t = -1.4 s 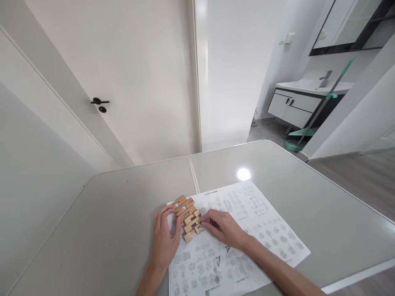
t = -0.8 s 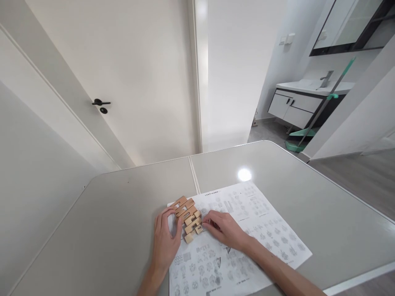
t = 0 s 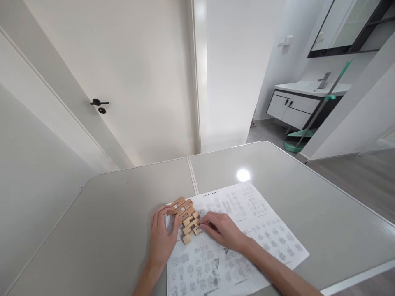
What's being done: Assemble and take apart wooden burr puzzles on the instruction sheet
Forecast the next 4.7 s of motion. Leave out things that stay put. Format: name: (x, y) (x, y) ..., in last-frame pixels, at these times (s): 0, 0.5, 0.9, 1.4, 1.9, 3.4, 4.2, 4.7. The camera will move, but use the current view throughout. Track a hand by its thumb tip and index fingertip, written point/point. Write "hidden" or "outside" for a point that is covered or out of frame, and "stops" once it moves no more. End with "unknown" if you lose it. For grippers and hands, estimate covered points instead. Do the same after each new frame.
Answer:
dark brown wooden burr puzzle: (181, 206) (183, 207) (183, 207) (181, 206) (180, 206) (220, 202) (217, 206) (213, 205)
pale wooden burr puzzle: (191, 227) (191, 227) (191, 227) (191, 227) (191, 227) (196, 222) (178, 210) (175, 210)
left hand: (176, 217)/(173, 211) (182, 214)/(180, 200) (182, 214)/(181, 202) (179, 214)/(178, 202) (180, 213)/(176, 201) (205, 226)/(198, 204) (188, 212)/(181, 205) (215, 209)/(219, 214)
right hand: (203, 225)/(203, 229) (204, 225)/(204, 228) (203, 225)/(203, 228) (203, 225)/(203, 228) (203, 225)/(203, 228) (225, 190)/(215, 194) (221, 194)/(212, 200) (217, 199)/(209, 206)

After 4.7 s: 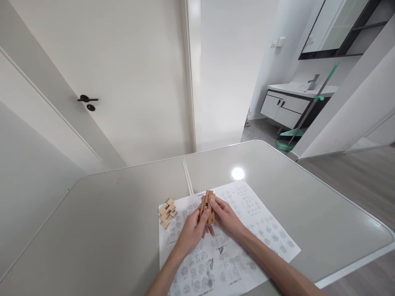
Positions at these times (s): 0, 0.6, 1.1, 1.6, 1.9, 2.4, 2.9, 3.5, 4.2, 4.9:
dark brown wooden burr puzzle: (207, 206) (205, 208) (203, 200) (200, 205) (205, 212) (202, 210) (201, 211) (198, 206) stops
left hand: (209, 210)/(214, 214) (207, 211)/(207, 217) (197, 205)/(201, 218) (197, 206)/(195, 214) (202, 210)/(197, 220) stops
right hand: (211, 200)/(203, 207) (219, 191)/(213, 199) (217, 192)/(214, 197) (212, 198)/(206, 201) (223, 188)/(213, 197) (220, 191)/(210, 202) (219, 193)/(207, 192) (213, 198)/(202, 194) (210, 201)/(201, 202) (211, 200)/(202, 202)

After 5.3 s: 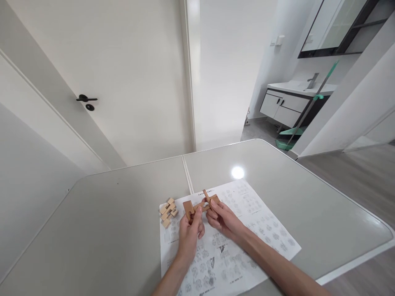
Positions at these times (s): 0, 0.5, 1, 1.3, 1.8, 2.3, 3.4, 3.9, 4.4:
dark brown wooden burr puzzle: (201, 206) (201, 205) (201, 205) (201, 206) (203, 202) (198, 201) (202, 209) (206, 210) (208, 215)
left hand: (202, 207)/(205, 208) (202, 208)/(199, 217) (201, 208)/(200, 216) (201, 208)/(199, 216) (189, 203)/(195, 211) (187, 201)/(188, 213) (193, 203)/(198, 212) (197, 206)/(196, 201) (203, 215)/(200, 200)
right hand: (212, 200)/(205, 205) (211, 200)/(209, 210) (211, 202)/(217, 217) (211, 203)/(217, 216) (213, 199)/(215, 208) (206, 207)/(205, 209) (207, 218)/(202, 215) (204, 223)/(206, 202) (213, 213)/(206, 198)

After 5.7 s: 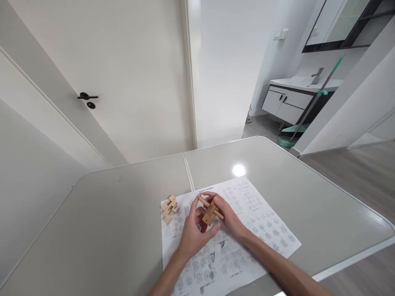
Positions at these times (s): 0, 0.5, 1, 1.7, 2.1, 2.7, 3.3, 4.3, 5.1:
dark brown wooden burr puzzle: (210, 212) (209, 213) (206, 211) (210, 193) (228, 183) (235, 179) stops
pale wooden burr puzzle: (170, 209) (170, 209) (170, 209) (170, 209) (170, 209) (170, 209) (170, 209) (193, 217) (199, 207)
left hand: (216, 221)/(201, 194) (210, 220)/(203, 199) (209, 212)/(206, 198) (200, 205)/(197, 193) (203, 209)/(203, 204) (207, 213)/(209, 209) (160, 207)/(160, 203) (194, 227)/(190, 207) (198, 218)/(196, 200)
right hand: (215, 197)/(203, 196) (213, 199)/(200, 196) (211, 200)/(199, 196) (216, 192)/(212, 184) (226, 182)/(234, 175) (233, 180)/(244, 174) (242, 177)/(247, 170) (201, 231)/(197, 207) (205, 218)/(202, 192)

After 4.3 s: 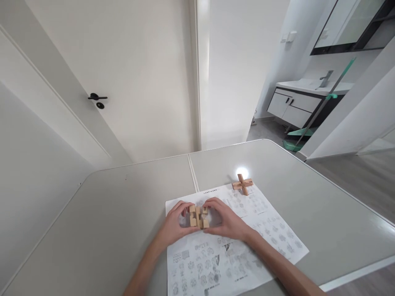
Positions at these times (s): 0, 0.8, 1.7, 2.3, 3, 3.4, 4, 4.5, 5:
pale wooden burr puzzle: (199, 217) (205, 208) (200, 212) (204, 205) (207, 214) (205, 213) (206, 218) (206, 218) (196, 207)
left hand: (199, 228)/(195, 207) (204, 218)/(201, 200) (193, 222)/(194, 199) (204, 220)/(196, 198) (206, 223)/(204, 211) (211, 226)/(202, 209) (211, 230)/(204, 209) (211, 231)/(204, 210) (202, 216)/(194, 204)
right hand: (206, 231)/(202, 208) (211, 219)/(208, 193) (210, 211)/(212, 193) (212, 210)/(214, 193) (202, 225)/(210, 210) (210, 209)/(207, 205) (211, 206)/(212, 212) (211, 207)/(212, 213) (213, 201)/(208, 203)

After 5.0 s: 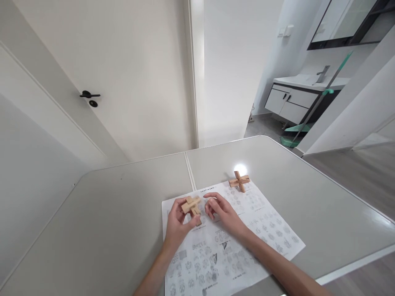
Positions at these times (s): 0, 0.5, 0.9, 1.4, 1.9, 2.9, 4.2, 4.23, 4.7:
pale wooden burr puzzle: (192, 206) (187, 203) (188, 202) (195, 206) (196, 206) (199, 210) (196, 208) (196, 209) (197, 212)
left hand: (198, 214)/(190, 203) (193, 208)/(184, 197) (195, 210)/(185, 197) (201, 216)/(192, 200) (200, 216)/(193, 198) (200, 222)/(199, 200) (200, 219)/(194, 202) (200, 218)/(193, 202) (202, 223)/(197, 207)
right hand: (209, 199)/(204, 201) (198, 222)/(198, 217) (205, 204)/(205, 207) (206, 207)/(204, 204) (207, 209)/(203, 204) (206, 211)/(201, 207) (203, 210)/(200, 203) (204, 208)/(200, 202) (204, 207)/(203, 212)

